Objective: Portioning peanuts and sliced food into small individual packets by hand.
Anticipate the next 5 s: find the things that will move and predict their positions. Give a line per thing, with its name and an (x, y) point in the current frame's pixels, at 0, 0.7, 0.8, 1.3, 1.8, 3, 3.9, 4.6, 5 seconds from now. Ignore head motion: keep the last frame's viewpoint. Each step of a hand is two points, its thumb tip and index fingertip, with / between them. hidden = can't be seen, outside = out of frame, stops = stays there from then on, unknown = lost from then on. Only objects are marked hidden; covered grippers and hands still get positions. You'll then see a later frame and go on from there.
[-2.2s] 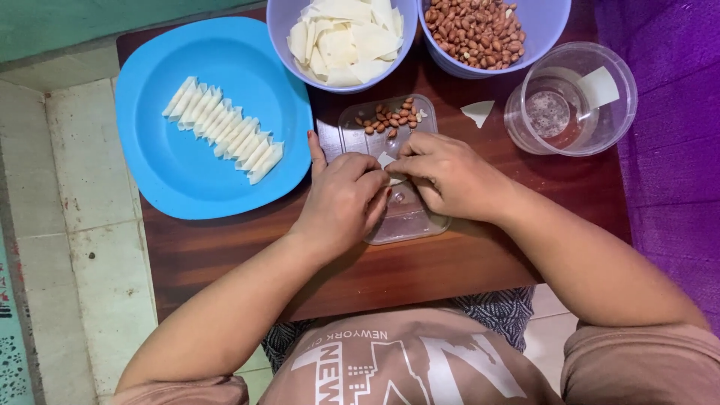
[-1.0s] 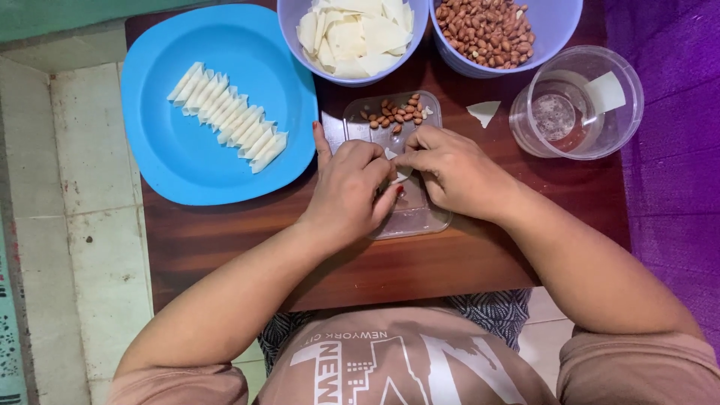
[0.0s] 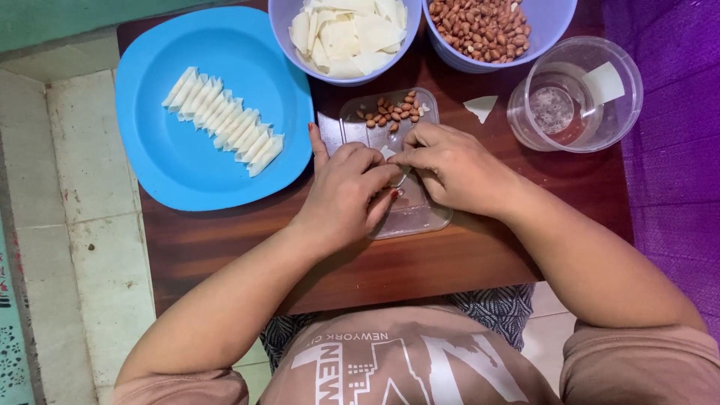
left hand: (393, 189)/(394, 176) (379, 185)/(377, 180) (381, 184)/(379, 179) (383, 188)/(385, 176) (390, 185)/(385, 179) (392, 185)/(390, 180) (393, 182)/(386, 175) stops
right hand: (418, 162)/(396, 164) (410, 182)/(403, 170) (409, 182)/(407, 171) (406, 185)/(408, 173) (407, 184)/(409, 174) (404, 185)/(410, 178) (418, 174)/(409, 173) (404, 181)/(396, 166) (406, 179)/(397, 168)

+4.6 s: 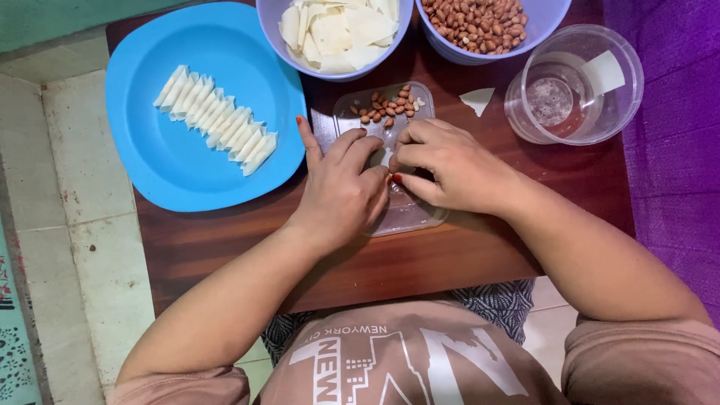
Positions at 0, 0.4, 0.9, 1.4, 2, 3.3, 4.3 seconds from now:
left hand: (389, 171)/(384, 169) (390, 173)/(386, 168) (389, 172)/(386, 164) (390, 167)/(387, 163) (391, 167)/(386, 162) (380, 166)/(385, 170) (383, 162)/(392, 145)
right hand: (402, 177)/(394, 163) (404, 175)/(396, 164) (413, 163)/(402, 160) (404, 178)/(409, 165) (403, 178)/(406, 161) (394, 168)/(396, 161) (408, 146)/(405, 172)

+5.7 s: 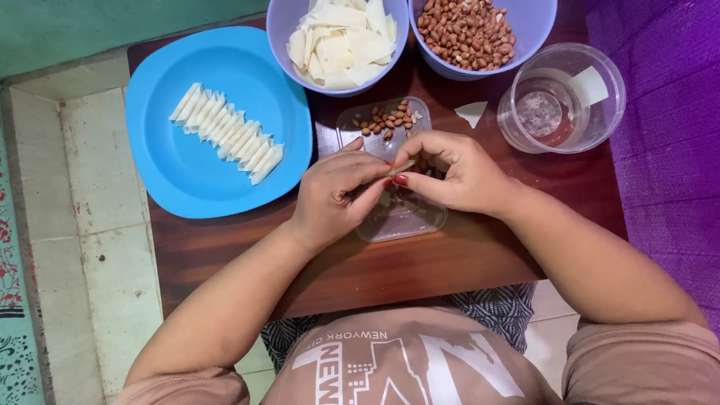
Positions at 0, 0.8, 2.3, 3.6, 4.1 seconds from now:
thin white wrapper sheet: (399, 168) (385, 157) (190, 90) (182, 103) (182, 103)
left hand: (390, 177)/(391, 168) (373, 163)/(376, 158) (171, 100)/(175, 84) (326, 27)/(330, 13) (313, 34)/outside
right hand: (402, 180)/(397, 170) (411, 175)/(401, 156) (415, 173)/(405, 161) (409, 182)/(401, 169) (408, 182)/(400, 171)

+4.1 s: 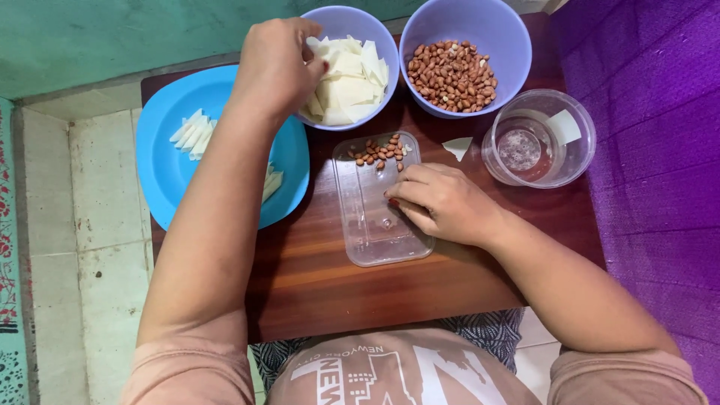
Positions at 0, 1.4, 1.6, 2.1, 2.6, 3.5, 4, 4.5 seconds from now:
thin white wrapper sheet: (318, 49) (385, 206) (389, 209) (389, 207) (392, 208) (401, 204) (399, 201) (393, 201)
clear plastic tray: (382, 198) (382, 198) (382, 198) (382, 198) (382, 198) (396, 194) (397, 193) (388, 191)
left hand: (316, 68)/(314, 33) (369, 204)/(377, 199) (375, 213)/(382, 209) (382, 219)/(386, 214) (384, 223)/(375, 217) (413, 252)/(404, 202) (408, 247)/(400, 208) (397, 233)/(384, 203)
right hand: (400, 205)/(393, 194) (401, 199)/(389, 175) (401, 214)/(393, 195) (413, 215)/(400, 215) (411, 215)/(409, 205) (433, 174)/(428, 181) (400, 171)/(393, 160) (396, 170)/(397, 166)

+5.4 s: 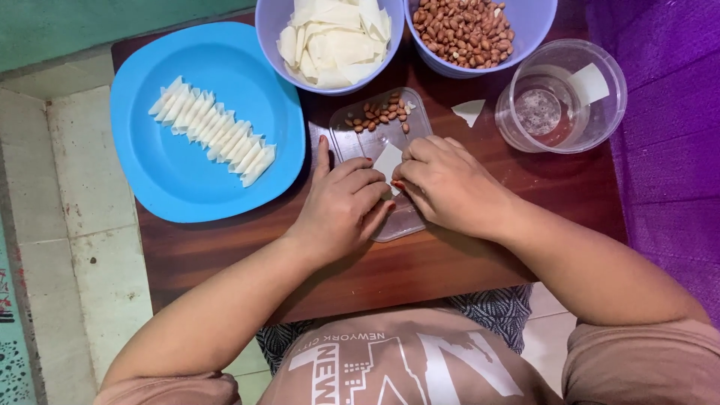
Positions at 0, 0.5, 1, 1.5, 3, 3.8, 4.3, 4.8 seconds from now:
left hand: (395, 198)/(390, 186) (394, 190)/(390, 182) (391, 184)/(389, 179) (392, 183)/(390, 177) stops

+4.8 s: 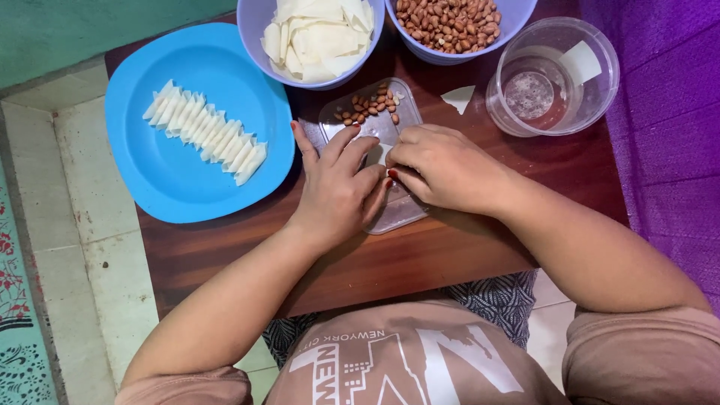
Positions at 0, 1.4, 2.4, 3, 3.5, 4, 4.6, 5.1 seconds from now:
right hand: (397, 170)/(403, 167) (410, 159)/(403, 165) (405, 165)/(399, 163) (403, 169)/(403, 160) (402, 169)/(399, 161) (404, 179)/(403, 163) (404, 173)/(406, 167) (401, 166)/(406, 166)

